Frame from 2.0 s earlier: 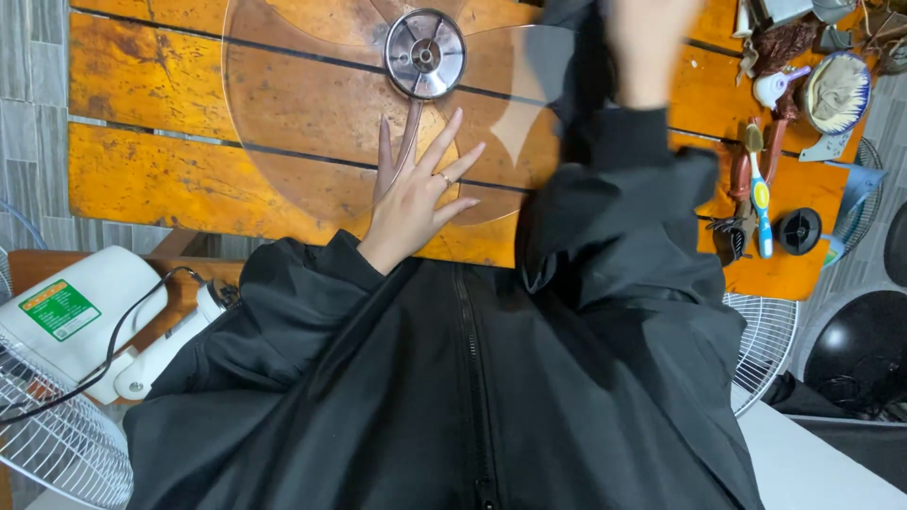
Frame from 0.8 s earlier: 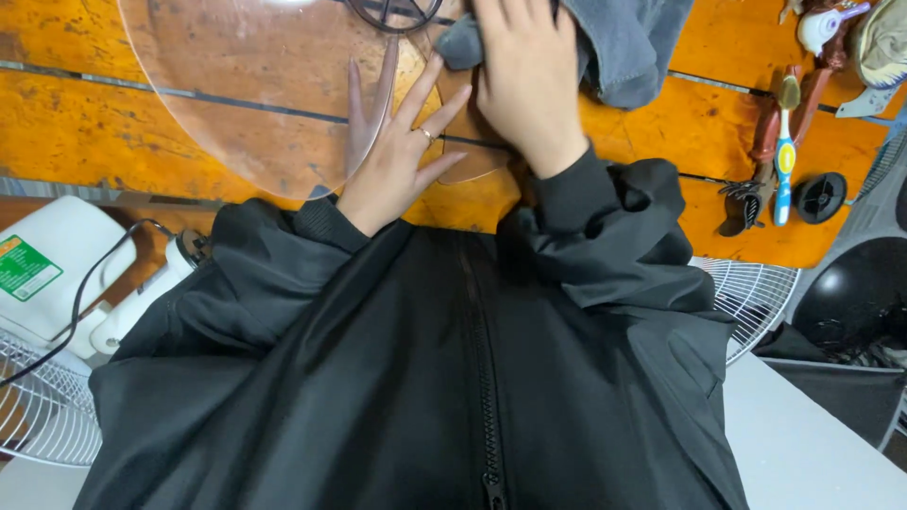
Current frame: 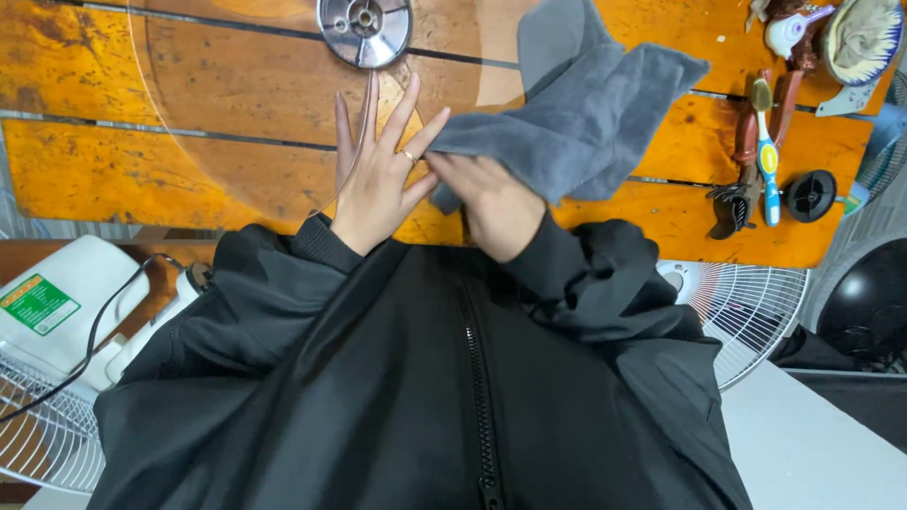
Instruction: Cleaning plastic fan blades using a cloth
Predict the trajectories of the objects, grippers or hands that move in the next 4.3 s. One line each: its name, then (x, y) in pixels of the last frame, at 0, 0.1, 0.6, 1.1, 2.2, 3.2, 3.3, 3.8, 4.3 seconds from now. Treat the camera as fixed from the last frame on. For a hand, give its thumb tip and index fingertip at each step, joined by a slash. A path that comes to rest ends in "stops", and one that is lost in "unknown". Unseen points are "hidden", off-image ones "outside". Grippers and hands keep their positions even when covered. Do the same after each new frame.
translucent plastic fan blades: (364, 20) (365, 23) (364, 22) (361, 22) (373, 27) (455, 50) (448, 50) (421, 54) (410, 54)
gray cloth: (578, 113) (583, 114) (571, 116) (562, 121) (634, 121) (620, 123) (649, 134) (543, 111) (518, 111)
left hand: (439, 173)/(448, 108) (443, 172)/(442, 103) (426, 239)/(434, 193) (313, 169)/(305, 98) (324, 151)/(321, 109) (332, 167)/(352, 135) (333, 169)/(353, 137) stops
right hand: (463, 196)/(434, 151) (474, 177)/(446, 130) (460, 191)/(425, 146) (437, 172)/(416, 116) (621, 197)/(604, 169) (697, 188)/(697, 153) (759, 206)/(781, 158) (435, 172)/(408, 113) (375, 168)/(354, 102)

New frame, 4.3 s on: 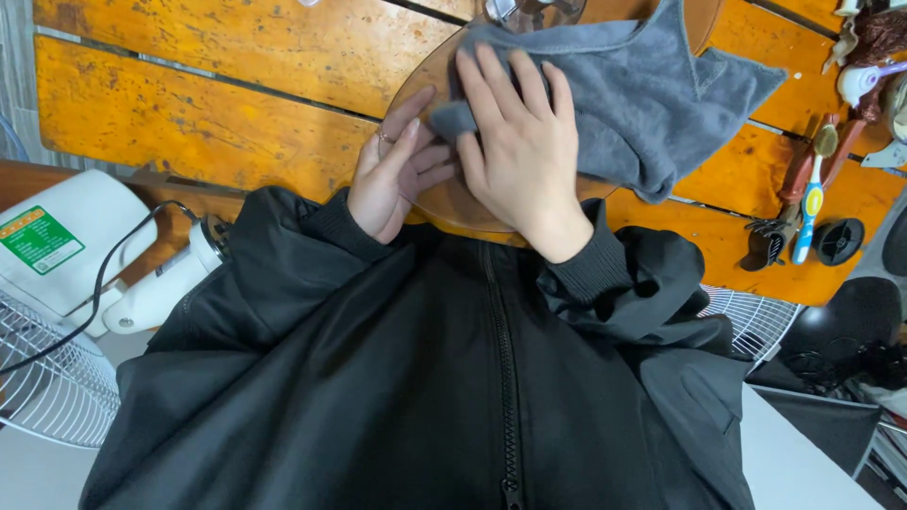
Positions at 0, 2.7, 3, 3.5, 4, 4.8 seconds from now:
translucent plastic fan blades: (527, 11) (526, 42) (543, 36) (548, 46) (518, 25) (559, 46)
gray cloth: (624, 102) (704, 101) (640, 102) (735, 147) (664, 138) (602, 98)
left hand: (415, 127)/(432, 91) (421, 137)/(436, 109) (420, 135)/(437, 107) (414, 134)/(439, 101) (429, 153)/(466, 139) (443, 170)/(463, 146)
right hand: (464, 131)/(464, 52) (553, 35)/(583, 7) (675, 56)/(721, 9) (794, 187)/(820, 154) (663, 132)/(719, 105) (618, 88)/(668, 66)

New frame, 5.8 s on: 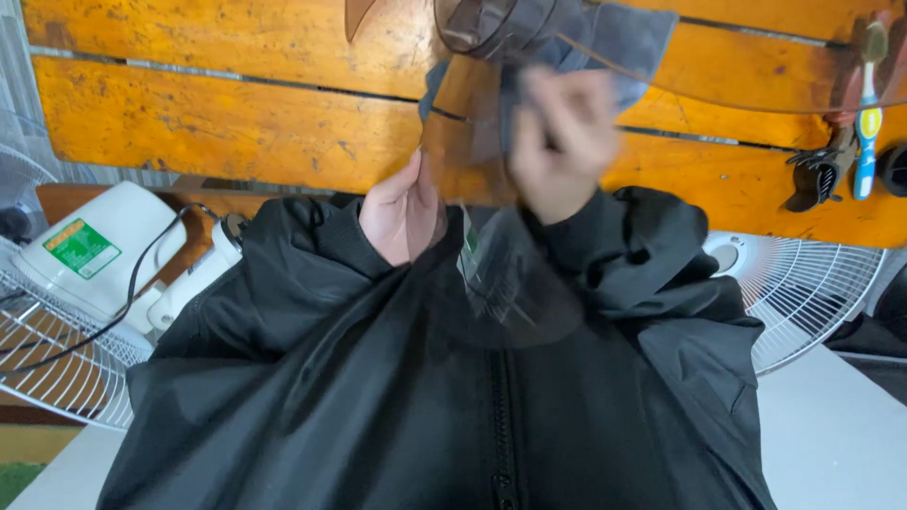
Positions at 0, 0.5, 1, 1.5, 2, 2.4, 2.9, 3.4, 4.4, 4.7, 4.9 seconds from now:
translucent plastic fan blades: (482, 23) (497, 14) (481, 16) (506, 18) (491, 0) outside hidden hidden hidden hidden hidden
gray cloth: (553, 60) (537, 73) (533, 66) (534, 77) (506, 65) (554, 29) (774, 96) (591, 157) (592, 160) (580, 130) (576, 144)
left hand: (413, 161)/(431, 141) (414, 159)/(430, 140) (414, 163)/(422, 139) (425, 165)/(447, 149) (430, 167)/(460, 147) (421, 175)/(455, 164) unknown
right hand: (532, 98)/(533, 74) (554, 49)/outside (534, 85)/(544, 18) (574, 61)/(608, 19) (515, 52)/(540, 30) outside outside outside outside outside outside

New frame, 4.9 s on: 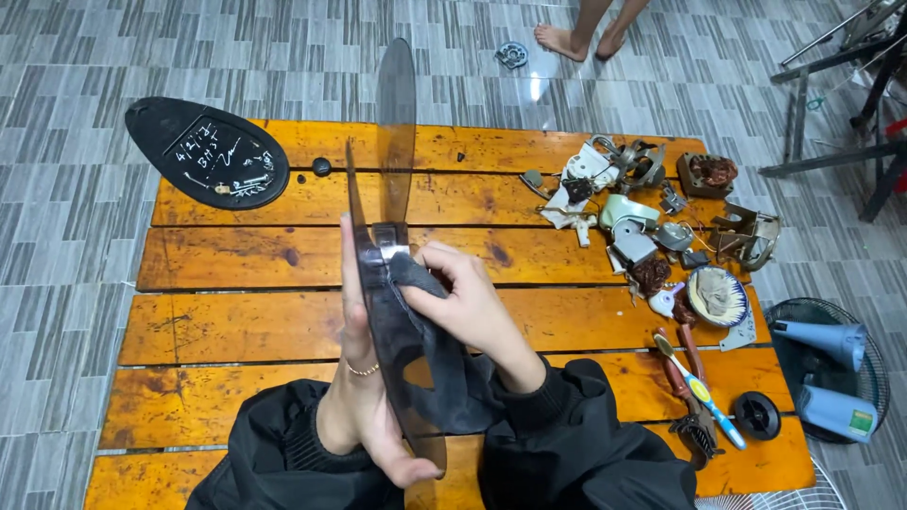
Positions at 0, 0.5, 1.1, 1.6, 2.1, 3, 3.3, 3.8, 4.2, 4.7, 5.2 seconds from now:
translucent plastic fan blades: (385, 248) (402, 251) (393, 234) (396, 208) (425, 204) (422, 184) (432, 199) (428, 206) (447, 208) (449, 199) (415, 179)
gray cloth: (442, 357) (444, 334) (442, 343) (447, 337) (435, 332) (458, 333) (454, 341) (467, 340) (482, 291) (486, 288) (495, 290)
left hand: (440, 464)/(362, 311) (456, 471)/(394, 315) (431, 469)/(370, 258) (423, 357)/(370, 251) (355, 322)/(305, 242) (405, 285)/(396, 269) (404, 295)/(393, 281) (387, 302)/(383, 293) (391, 285)/(390, 277) (396, 280)/(397, 269) (385, 272)/(380, 265)
right hand: (408, 289)/(419, 285) (430, 255)/(430, 249) (421, 276)/(423, 265) (421, 258)/(422, 238) (424, 246)/(430, 239) (436, 243)/(434, 229) (435, 252)/(429, 243) (469, 247)/(460, 240) (537, 188)/(570, 173) (515, 187)/(514, 176) (540, 223)/(529, 177)

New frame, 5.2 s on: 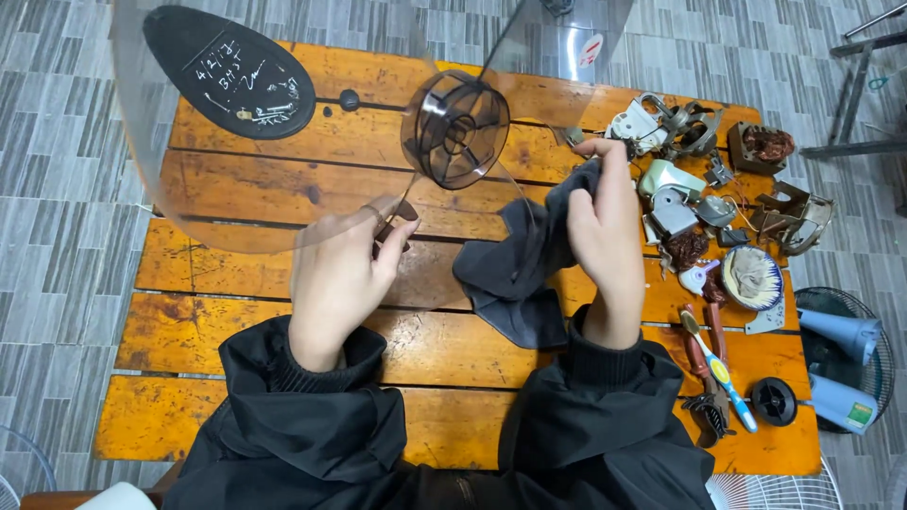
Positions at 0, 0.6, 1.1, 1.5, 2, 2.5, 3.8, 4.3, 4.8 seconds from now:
translucent plastic fan blades: (456, 129) (486, 177) (496, 173) (483, 167) (464, 162) (448, 165) (451, 174) (449, 170) (457, 171)
gray cloth: (524, 262) (505, 255) (509, 251) (478, 250) (463, 254) (455, 261) (476, 266) (475, 268) (478, 278)
left hand: (411, 229)/(406, 219) (406, 244)/(407, 239) (418, 244)/(419, 235) (417, 245)/(420, 232) (403, 235)/(400, 247) (386, 234)/(388, 243) (392, 240)/(385, 249) stops
right hand: (585, 196)/(582, 143) (538, 174)/(538, 150) (568, 169)/(590, 155) (508, 176)/(518, 157) (488, 177)/(484, 150) (477, 209)/(457, 186) (475, 194)/(461, 172) (473, 203)/(455, 182) (474, 232)/(450, 214)

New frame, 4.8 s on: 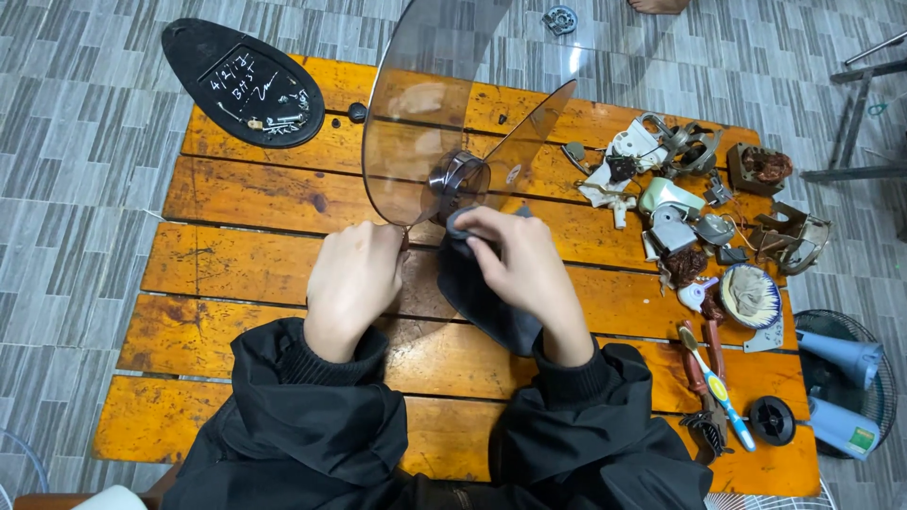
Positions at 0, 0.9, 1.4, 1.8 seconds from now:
right hand: (475, 242)/(452, 224) (471, 252)/(449, 232) (494, 205)/(485, 181) (472, 232)/(458, 206)

